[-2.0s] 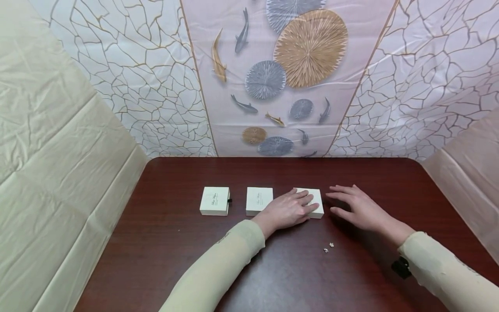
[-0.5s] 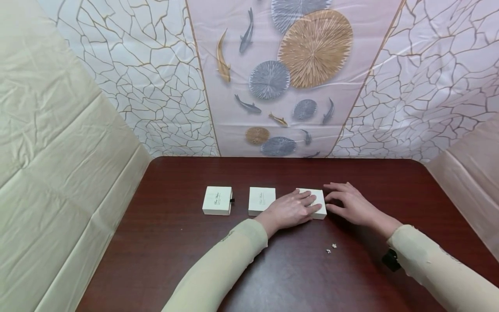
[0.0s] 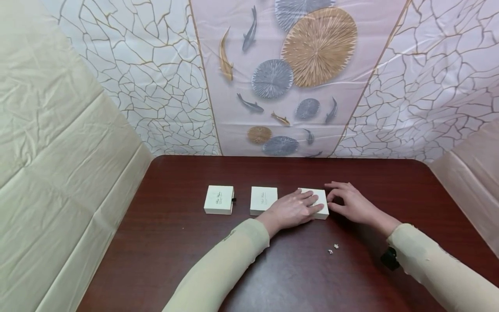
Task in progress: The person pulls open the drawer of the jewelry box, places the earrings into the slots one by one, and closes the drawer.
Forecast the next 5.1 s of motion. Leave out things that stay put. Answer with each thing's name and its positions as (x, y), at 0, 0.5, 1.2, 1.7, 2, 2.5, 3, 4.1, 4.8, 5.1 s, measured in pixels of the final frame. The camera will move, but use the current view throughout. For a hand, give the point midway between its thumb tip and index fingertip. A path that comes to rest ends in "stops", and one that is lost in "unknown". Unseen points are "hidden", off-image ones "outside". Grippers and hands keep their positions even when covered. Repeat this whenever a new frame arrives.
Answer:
right hand: (332, 203) (333, 203) (339, 204) (344, 204) (346, 204) (348, 204) (349, 205) (348, 228) (338, 245) (339, 246)

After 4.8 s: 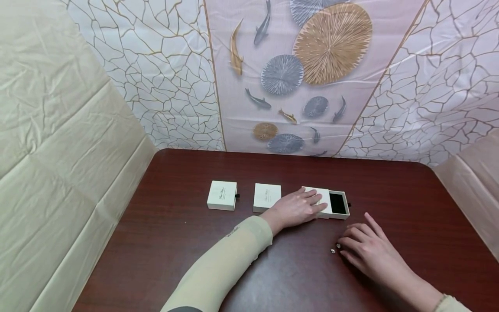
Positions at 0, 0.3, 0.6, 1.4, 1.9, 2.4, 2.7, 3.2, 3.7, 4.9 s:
small pale stud earring: (338, 245) (340, 247) hidden hidden (343, 250) (343, 250) (343, 250) hidden hidden (341, 201)
right hand: (343, 245) (343, 246) (344, 245) (343, 247) (346, 246) (348, 244) (348, 245) (346, 247) (346, 244) (343, 199)

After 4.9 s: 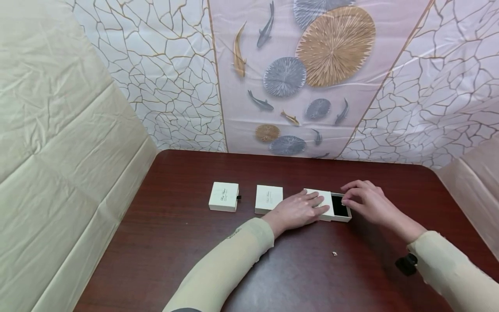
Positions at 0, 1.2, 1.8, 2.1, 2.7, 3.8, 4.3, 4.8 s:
right hand: (345, 201) (340, 202) (342, 200) (342, 200) (349, 207) (348, 239) (341, 247) (338, 250)

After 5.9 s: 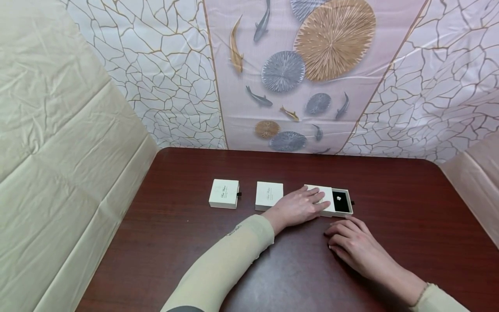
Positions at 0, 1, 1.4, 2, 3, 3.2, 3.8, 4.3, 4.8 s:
small pale stud earring: (330, 247) (334, 245) (343, 232) (347, 210) (343, 207) stops
right hand: (334, 245) (337, 243) (347, 230) (352, 209) (347, 205) (346, 205) (346, 204) (346, 202) (356, 198)

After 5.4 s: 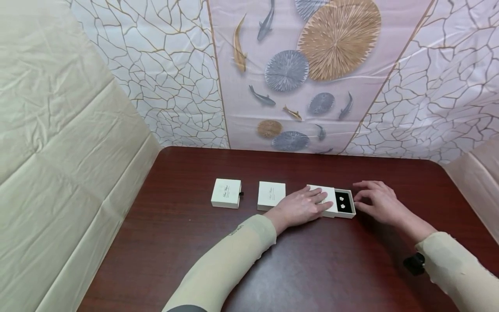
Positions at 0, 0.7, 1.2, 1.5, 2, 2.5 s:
right hand: (358, 203) (356, 203) (349, 203) (345, 202) (340, 201) unknown

